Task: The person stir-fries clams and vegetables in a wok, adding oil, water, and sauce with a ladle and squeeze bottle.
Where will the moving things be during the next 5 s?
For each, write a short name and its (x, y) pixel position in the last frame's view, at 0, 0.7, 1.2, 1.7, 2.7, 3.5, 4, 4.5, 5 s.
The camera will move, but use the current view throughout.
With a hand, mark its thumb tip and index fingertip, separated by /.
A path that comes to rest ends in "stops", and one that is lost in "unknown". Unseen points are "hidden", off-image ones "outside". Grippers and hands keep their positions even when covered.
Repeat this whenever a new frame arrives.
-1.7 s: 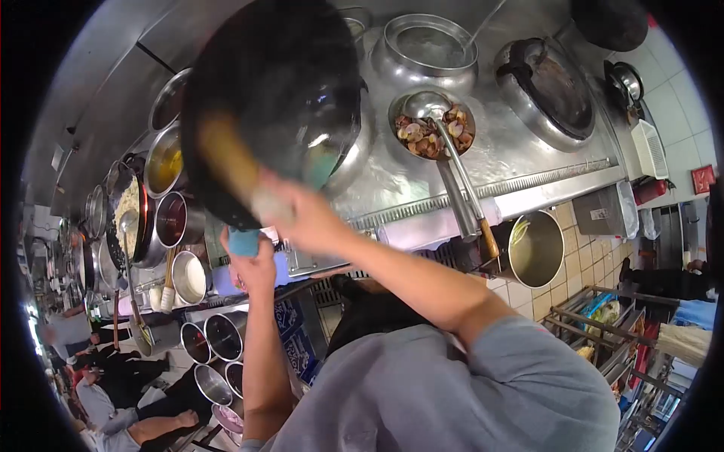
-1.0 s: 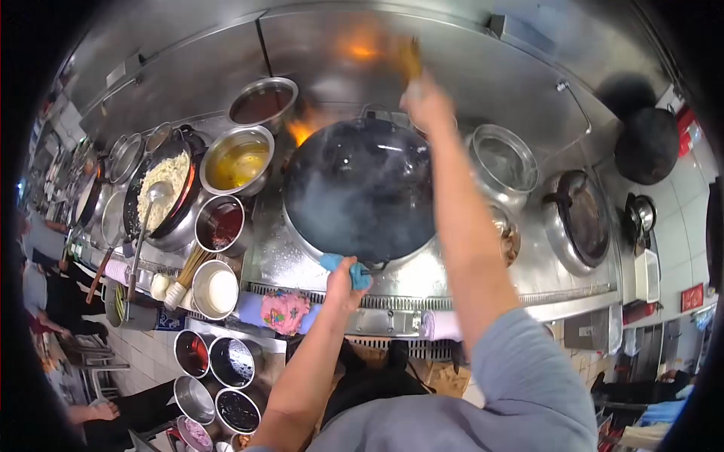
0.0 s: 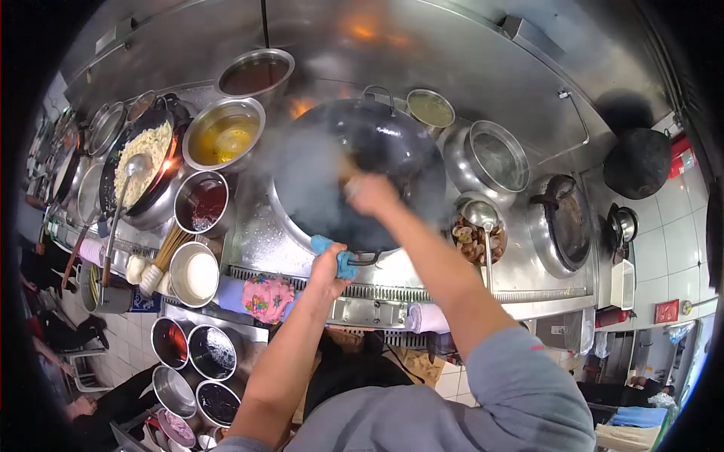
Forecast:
bamboo wok brush: (348, 177) (477, 129) (446, 278) (434, 278) (434, 278) (434, 278) (434, 278) (434, 278) hidden
small blue cloth: (334, 255) (334, 253) (324, 326) (364, 310) stops
long steel ladle with wooden handle: (486, 240) (486, 240) (486, 240) (484, 270) (419, 169) (264, 155) (402, 219) (419, 227) (394, 217)
left hand: (344, 245)/(345, 247) (341, 239)/(345, 248) (324, 322)/(353, 318) (365, 325)/(365, 299) (295, 385)/(287, 378) (301, 386)/(296, 378) (365, 314)/(365, 284) (371, 315)/(368, 283) (325, 421)/(320, 418)
right hand: (365, 193)/(367, 185) (483, 168)/(483, 160) (458, 314)/(459, 293) (493, 350)/(502, 336) (427, 292)/(429, 265) (266, 198)/(254, 201) (421, 302)/(416, 295) (422, 311)/(427, 288) (418, 328)/(415, 306)

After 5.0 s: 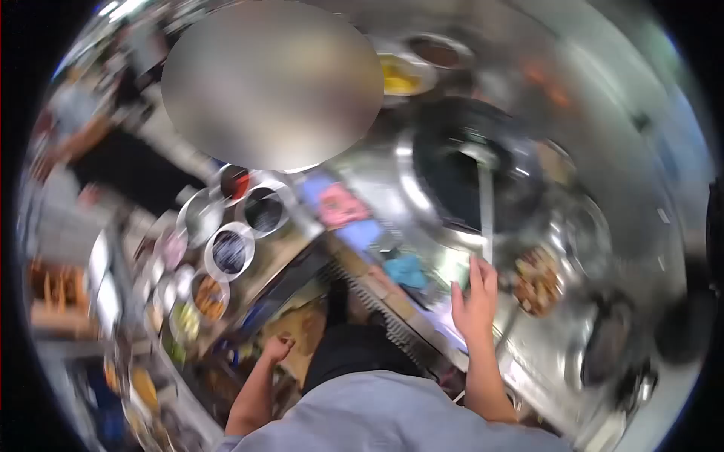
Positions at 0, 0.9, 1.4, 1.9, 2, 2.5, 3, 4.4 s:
small steel ingredient bowl: hidden outside outside (194, 382) (191, 373) (176, 359) (164, 348) (184, 391)
steel serving spoon: (203, 290) (203, 290) (203, 290) (201, 289) (202, 283) (206, 293) (205, 298) (190, 300)
small steel seasoning spoon: hidden hidden (170, 287) (170, 287) (170, 287) (170, 287) (170, 287) (152, 297)
left hand: (295, 343)/(292, 338) outside outside (203, 405)/(199, 402) (198, 396)/(195, 394) (182, 382)/(181, 381) (169, 369)/(169, 371) (192, 412)/(190, 412)
right hand: (453, 291)/(465, 266) (320, 321)/(333, 317) (195, 314)/(203, 309) (186, 281)/(193, 278) (192, 267)/(199, 270) (200, 280)/(204, 287) (207, 274)/(210, 282) (144, 293)/(145, 291)

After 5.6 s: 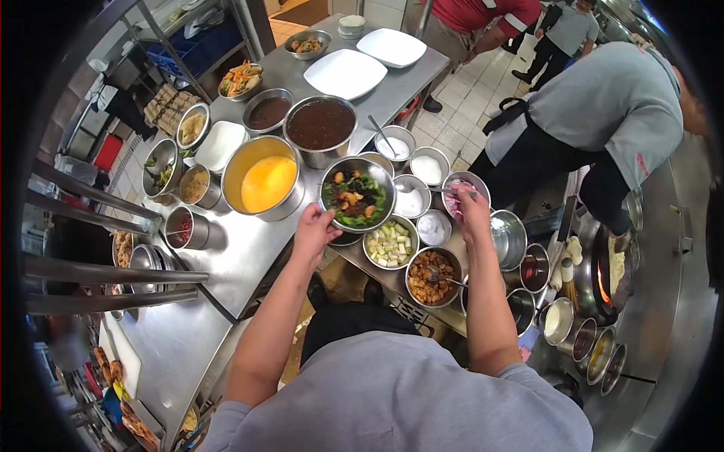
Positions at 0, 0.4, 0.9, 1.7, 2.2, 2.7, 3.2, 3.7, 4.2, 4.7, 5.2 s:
small steel ingredient bowl: (358, 194) (331, 229) (308, 257) (359, 181) (347, 216) (373, 182) (384, 172) (354, 276) (509, 415) (552, 448) (563, 441)
small steel seasoning spoon: (452, 191) (398, 174) (375, 178) (442, 162) (433, 169) (445, 171) (443, 196) (418, 229) hidden hidden hidden
left hand: (332, 211)/(329, 211) (305, 251)/(305, 242) (284, 278)/(283, 275) (335, 204)/(332, 202) (320, 234)/(319, 232) (355, 196)/(350, 198) (358, 188)/(356, 187) (323, 283)/(324, 280) (493, 414)/(494, 410) (554, 437)/(554, 434) (555, 438)/(558, 436)
right hand: (459, 188)/(453, 186) (421, 171)/(419, 169) (388, 178)/(387, 176) (472, 170)/(466, 168) (445, 172)/(443, 170) (470, 175)/(465, 172) (472, 203)/(467, 201) (452, 354)/(449, 346) outside outside outside

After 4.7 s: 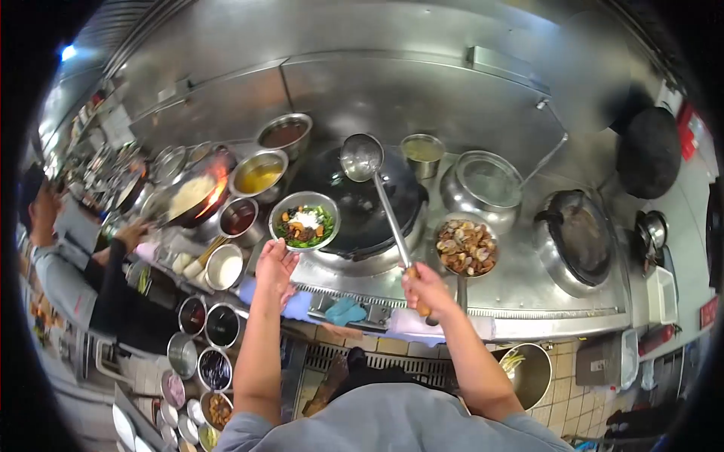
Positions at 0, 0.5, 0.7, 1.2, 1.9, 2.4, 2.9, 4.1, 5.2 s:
long steel ladle with wooden handle: (388, 212) (411, 226) (417, 225) (408, 213) (401, 218) (392, 206) (243, 317) (220, 313) (432, 216)
small steel ingredient bowl: (304, 221) (325, 181) (333, 179) (334, 179) (333, 169) (287, 230) (239, 405) (184, 328) (368, 173)
left hand: (281, 239)/(277, 244) (325, 197)/(320, 195) (329, 195)/(327, 191) (325, 194)/(328, 188) (327, 193)/(325, 189) (276, 256)/(275, 259) (255, 426)/(254, 424) (186, 342)/(190, 348) (355, 200)/(354, 198)
right hand: (407, 273)/(404, 264) (409, 297)/(416, 283) (411, 301)/(421, 286) (405, 306)/(419, 286) (421, 282)/(428, 263) (419, 262)/(416, 251) (280, 324)/(274, 329) (242, 322)/(233, 326) (471, 283)/(471, 254)

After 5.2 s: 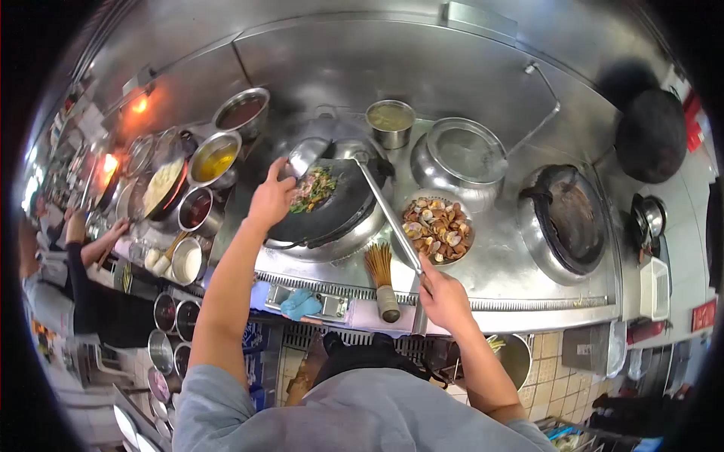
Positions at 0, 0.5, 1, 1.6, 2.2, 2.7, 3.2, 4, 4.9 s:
large black wok: (319, 184) (319, 184) (319, 184) (319, 184) (292, 221) (300, 209) (306, 196) (308, 181) (308, 183)
long steel ladle with wooden handle: (384, 203) (329, 191) (300, 178) (291, 217) (264, 286) (251, 239) (260, 246) (341, 236) (524, 338)
perforated steel strainer with handle: (437, 229) (437, 229) (437, 229) (437, 229) (437, 229) (437, 229) (437, 229) (437, 229) (433, 186)
small steel ingredient bowl: (305, 158) (228, 404) outside hidden hidden hidden hidden hidden hidden
pile of clams: (437, 229) (437, 229) (437, 229) (437, 229) (437, 229) (437, 229) (437, 229) (437, 229) (434, 184)
left hand: (292, 191)/(291, 188) (240, 422)/(241, 422) outside (266, 265)/(263, 252) (265, 286)/(258, 288) (286, 293)/(279, 294) (291, 272)/(286, 274) (290, 249)/(288, 248) (396, 280)/(399, 283)
right hand: (423, 289)/(425, 255) (372, 223)/(361, 201) (350, 207)/(345, 193) (309, 260)/(317, 243) (321, 384)/(308, 339) (288, 313)/(282, 278) (295, 303)/(290, 276) (336, 317)/(353, 294) (482, 424)/(496, 407)

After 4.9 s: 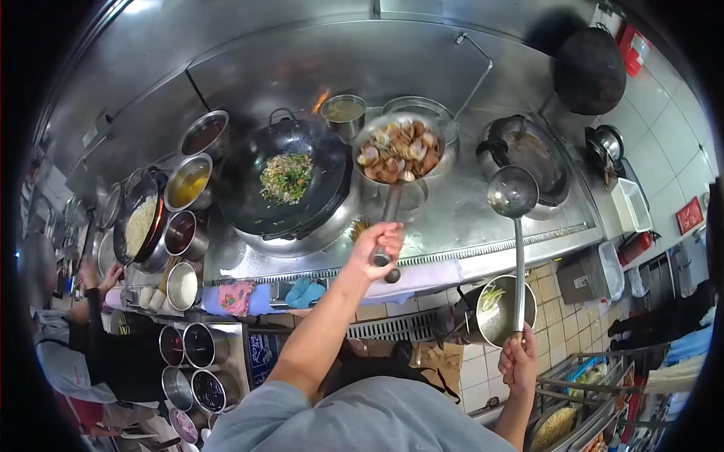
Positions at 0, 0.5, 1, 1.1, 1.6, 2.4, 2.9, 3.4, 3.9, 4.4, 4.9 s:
large black wok: (283, 177) (283, 177) (283, 177) (283, 177) (283, 177) (273, 180) (261, 210) (266, 204) (259, 196) (257, 190) (323, 208)
small blue cloth: (304, 293) (304, 293) (304, 293) (304, 293) (288, 275) (260, 242) (259, 273) (274, 272) (273, 262) (270, 243) (291, 355)
long steel ladle with wooden handle: (518, 249) (501, 242) (491, 204) (475, 195) (313, 190) (274, 220) (269, 255) (265, 234) (253, 235) (275, 220) (482, 296)
perforated steel strainer with handle: (398, 150) (274, 138) (394, 159) (404, 178) (398, 186) stops
pile of clams: (398, 150) (288, 170) (283, 183) (283, 183) (283, 183) (273, 180) (249, 197) (247, 177) (245, 196) (245, 198) (322, 206)
left hand: (392, 224)/(395, 225) (268, 218)/(262, 215) (387, 231)/(389, 231) (409, 234)/(408, 235) (327, 292)/(312, 259) (256, 223)/(268, 233) (265, 254)/(267, 257) (281, 262)/(286, 264) (279, 254)/(283, 256) (271, 226)/(274, 233) (295, 362)/(297, 353)
right hand: (513, 340)/(519, 321) (504, 318)/(507, 300) (487, 299)/(495, 274) (478, 292)/(488, 263) (357, 234)/(355, 210) (315, 270)/(310, 244) (344, 323)/(317, 275) (316, 290)/(302, 260) (305, 284)/(292, 259) (314, 304)/(317, 279) (461, 397)/(470, 375)

